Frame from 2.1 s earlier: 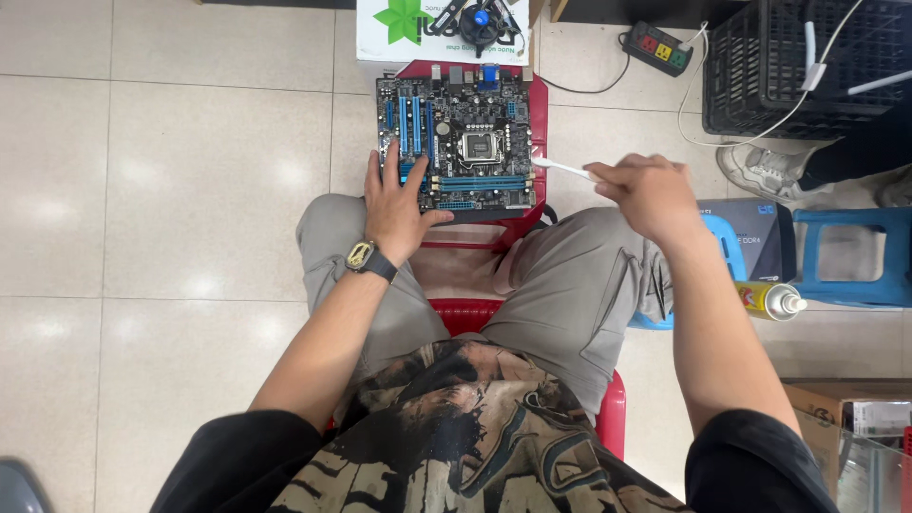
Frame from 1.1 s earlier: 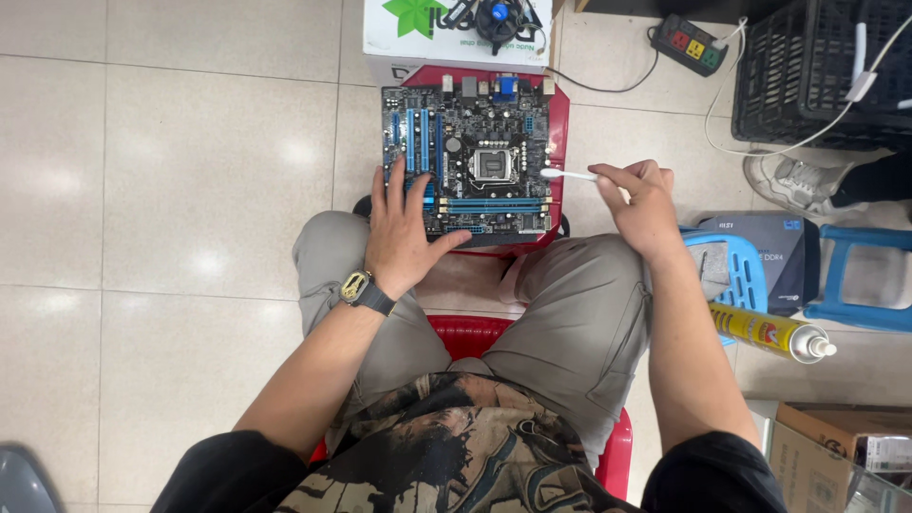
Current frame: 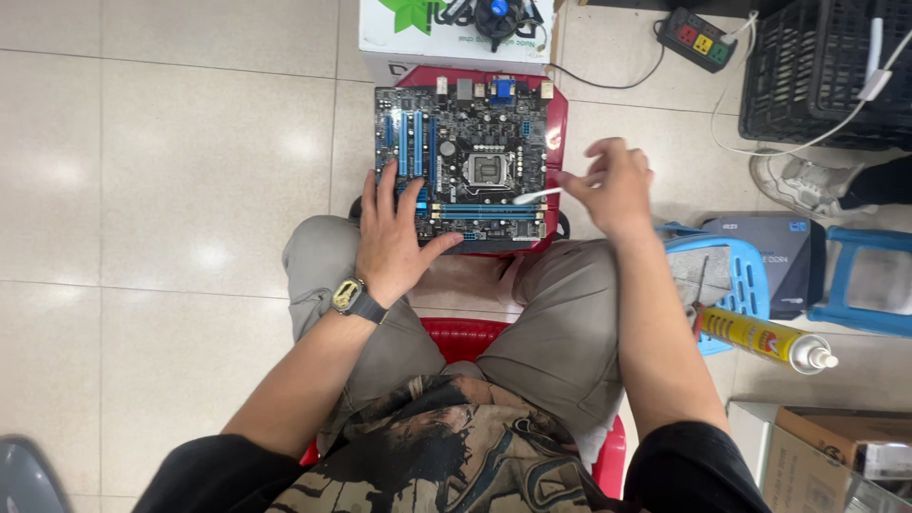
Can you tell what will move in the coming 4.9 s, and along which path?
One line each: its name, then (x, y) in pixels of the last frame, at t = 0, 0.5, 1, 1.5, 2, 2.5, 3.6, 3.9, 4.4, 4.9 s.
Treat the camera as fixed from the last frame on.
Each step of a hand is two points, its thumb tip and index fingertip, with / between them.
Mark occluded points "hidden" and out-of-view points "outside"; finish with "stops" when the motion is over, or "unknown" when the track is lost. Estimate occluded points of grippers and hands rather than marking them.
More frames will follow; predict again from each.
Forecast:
white toothbrush: (547, 192) (548, 192) (543, 191) (522, 192) (526, 199) (483, 196) (471, 131) (468, 136) (444, 136) (547, 241)
right hand: (562, 180)/(597, 155) (568, 182)/(596, 178) (566, 182)/(588, 188) (540, 193)/(569, 190) (544, 197)/(567, 200) (502, 196)/(525, 197) (477, 120)/(508, 114) (488, 152)/(496, 141) (458, 186)/(461, 156) (547, 264)/(559, 232)

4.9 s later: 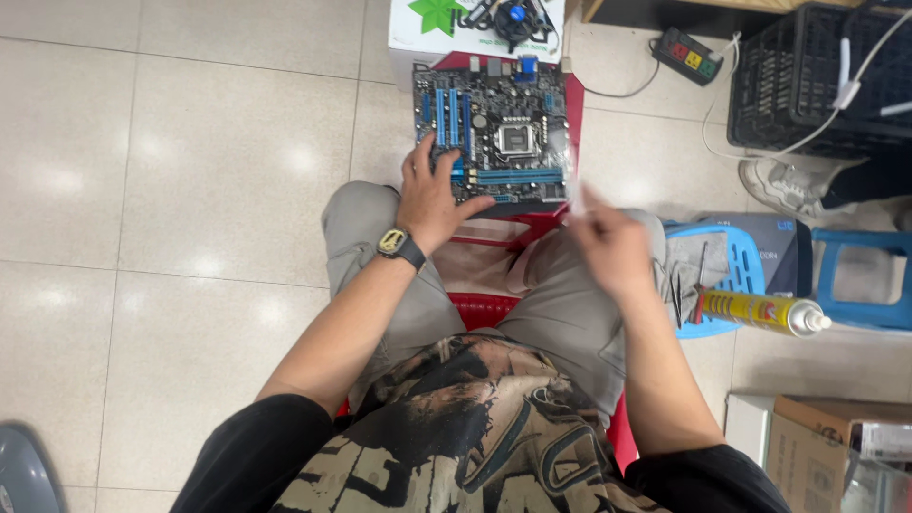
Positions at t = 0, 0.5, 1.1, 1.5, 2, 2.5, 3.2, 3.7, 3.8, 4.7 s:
black and blue motherboard: (492, 135) (492, 135) (492, 135) (492, 135) (490, 137) (487, 136) (490, 137) (493, 186) (492, 201) (505, 187)
white toothbrush: (574, 197) (700, 277) (697, 269) (714, 267) (694, 266) stops
black tweezers: (701, 262) (696, 265) (691, 269) (688, 271) (693, 294) (698, 317) (585, 121) (571, 184) (571, 202) (589, 180)
red plastic stool: (507, 228) (507, 228) (507, 228) (507, 228) (507, 228) (507, 228) (507, 228) (506, 266) (505, 284) (498, 265)
black foam mat: (510, 209) (510, 209) (510, 209) (510, 209) (510, 209) (510, 209) (510, 209) (504, 265) (503, 286) hidden
left hand: (495, 199)/(456, 153) (585, 282)/(588, 271) outside (448, 182)/(444, 163) (450, 150)/(436, 129) (454, 151)/(438, 129) (454, 119)/(421, 120) (471, 173)/(422, 171) (471, 186)/(423, 184) (482, 179)/(428, 162)
right hand: (574, 219)/(584, 192) (684, 295)/(692, 293) (653, 302)/(679, 296) (688, 282)/(692, 286) (675, 299)/(676, 302) (701, 328)/(701, 334) (591, 138)/(587, 137) (575, 197)/(571, 199) (576, 213)/(570, 213) (590, 201)/(586, 194)

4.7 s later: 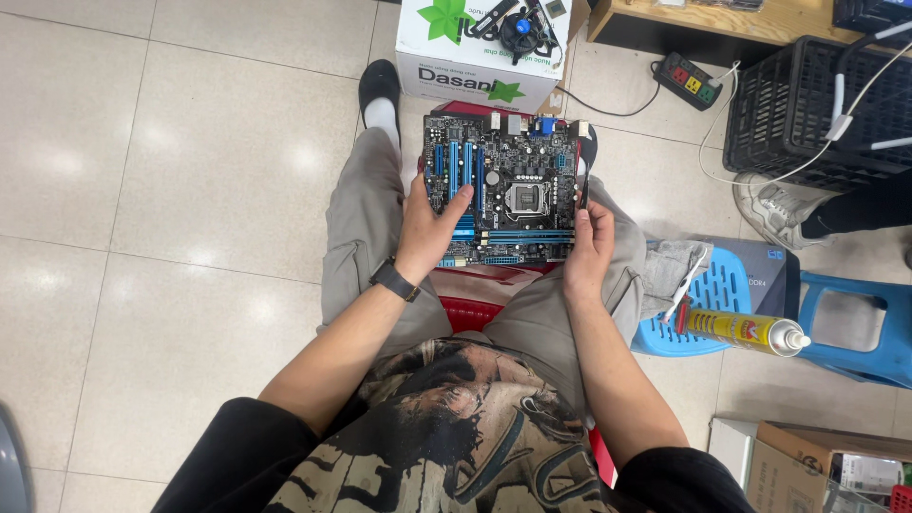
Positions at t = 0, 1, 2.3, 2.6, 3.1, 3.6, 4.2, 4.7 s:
black tweezers: (584, 191) (579, 194) (526, 195) (518, 185) stops
left hand: (477, 178)/(427, 160) (474, 160)/(437, 150) (471, 173)/(422, 137) (466, 171)/(422, 135) (463, 170)/(422, 134) (464, 174)/(428, 135) (467, 180)/(450, 140) (467, 179)/(449, 140)
right hand: (583, 211)/(580, 204) (580, 213)/(575, 205) (523, 204)/(532, 195) (519, 189)/(525, 185) (516, 190)/(521, 185) (513, 186)/(517, 186) (515, 186)/(517, 186) (513, 185)/(521, 178)

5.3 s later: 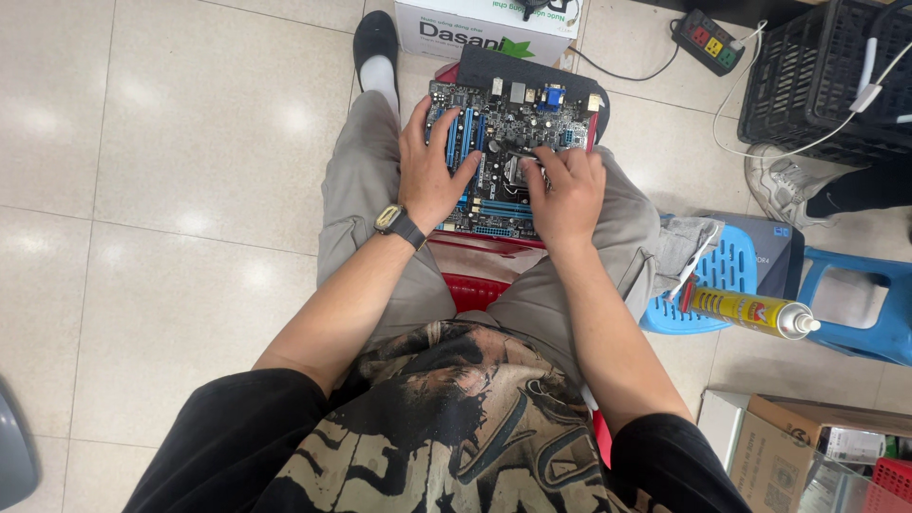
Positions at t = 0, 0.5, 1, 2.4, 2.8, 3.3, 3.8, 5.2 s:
black tweezers: (526, 155) (528, 156) (564, 174) (539, 174) (536, 173) (533, 172) (533, 172) (612, 245)
silver coin battery: (493, 145) (515, 146) (536, 147) (447, 223) (481, 218) (525, 212) (505, 206) (522, 196)
left hand: (476, 149)/(457, 105) (476, 149)/(457, 106) (482, 147)/(463, 109) (408, 151)/(471, 142) (455, 149)/(527, 147) (512, 210)/(528, 184) (505, 210)/(519, 191) (515, 207)/(530, 181)
right hand: (526, 159)/(536, 153) (531, 161)/(539, 157) (569, 174)/(573, 168) (540, 192)/(558, 171) (485, 239)/(490, 218) (535, 210)/(526, 217) (527, 210)/(518, 217) (595, 245)/(609, 234)

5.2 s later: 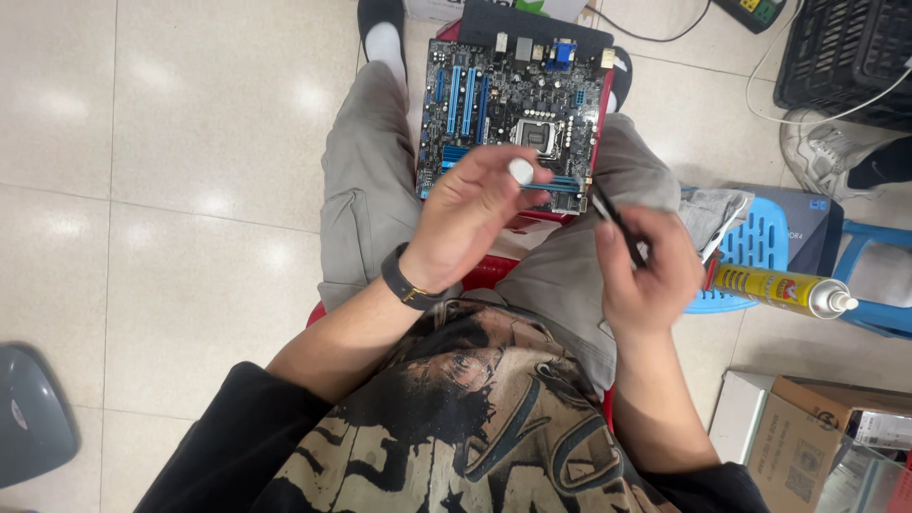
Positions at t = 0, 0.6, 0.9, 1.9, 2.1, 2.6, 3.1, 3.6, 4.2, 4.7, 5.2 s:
black and blue motherboard: (509, 125) (509, 125) (509, 125) (509, 125) (509, 125) (513, 125) (516, 141) (504, 147) stops
black tweezers: (617, 222) (560, 150) (542, 131) (589, 118) (590, 116) (559, 131) (536, 144) (523, 148) (516, 139) (517, 139) (534, 131)
silver coin battery: (520, 171) (459, 153) (461, 147) (533, 136) (544, 134) (526, 142) stops
left hand: (512, 183)/(529, 154) (452, 161)/(464, 139) (456, 160)/(466, 138) (547, 138)/(545, 134) (546, 128)/(543, 125) (483, 91)/(466, 58) (481, 127)/(468, 97) (498, 174)/(490, 127) (493, 155)/(493, 131) (493, 136)/(491, 134) (497, 137)/(488, 130)
right hand: (600, 222)/(615, 210) (558, 155)/(568, 150) (544, 143)/(555, 137) (594, 133)/(597, 132) (590, 134)/(598, 133) (558, 146)/(565, 126) (542, 148)/(541, 145) (527, 154)/(525, 141) (525, 148)/(524, 143) (532, 146)/(529, 145) (553, 145)/(552, 138)

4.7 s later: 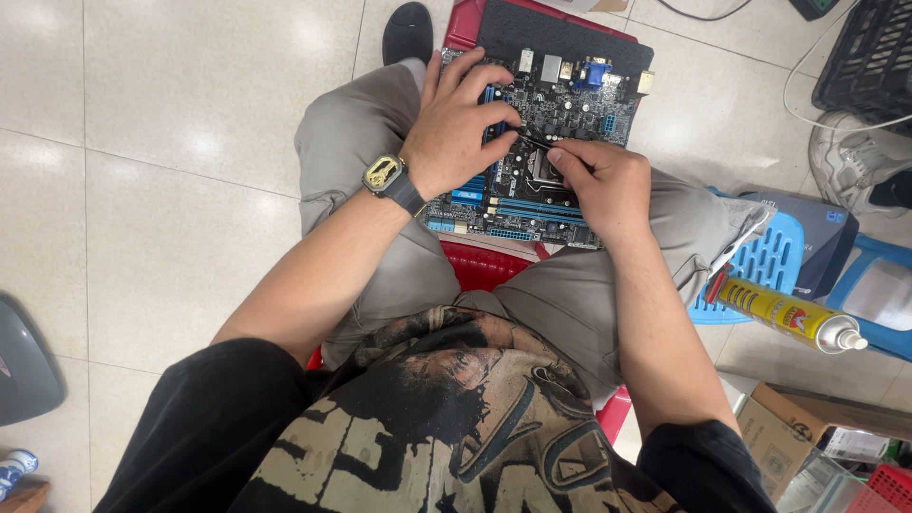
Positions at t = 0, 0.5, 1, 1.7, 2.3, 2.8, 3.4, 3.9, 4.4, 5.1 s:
black tweezers: (542, 143) (561, 136) (552, 147) (548, 148) (542, 142) (540, 138) (544, 137) (548, 135) (545, 134) (536, 145)
left hand: (514, 134)/(512, 131) (519, 135)/(509, 125) (523, 124)/(515, 121) (519, 124)/(517, 123) (521, 124)/(517, 121) (521, 125)/(516, 123) (522, 125)/(518, 123) (522, 124)/(517, 124) (521, 124)/(516, 124) (516, 99)/(509, 103)
right hand: (557, 151)/(554, 148) (581, 152)/(580, 143) (566, 156)/(566, 152) (559, 154)/(560, 159) (551, 146)/(564, 160) (559, 140)/(575, 163) (560, 137)/(558, 136) (562, 134)/(560, 128) (561, 138)/(563, 136) (546, 146)/(554, 157)

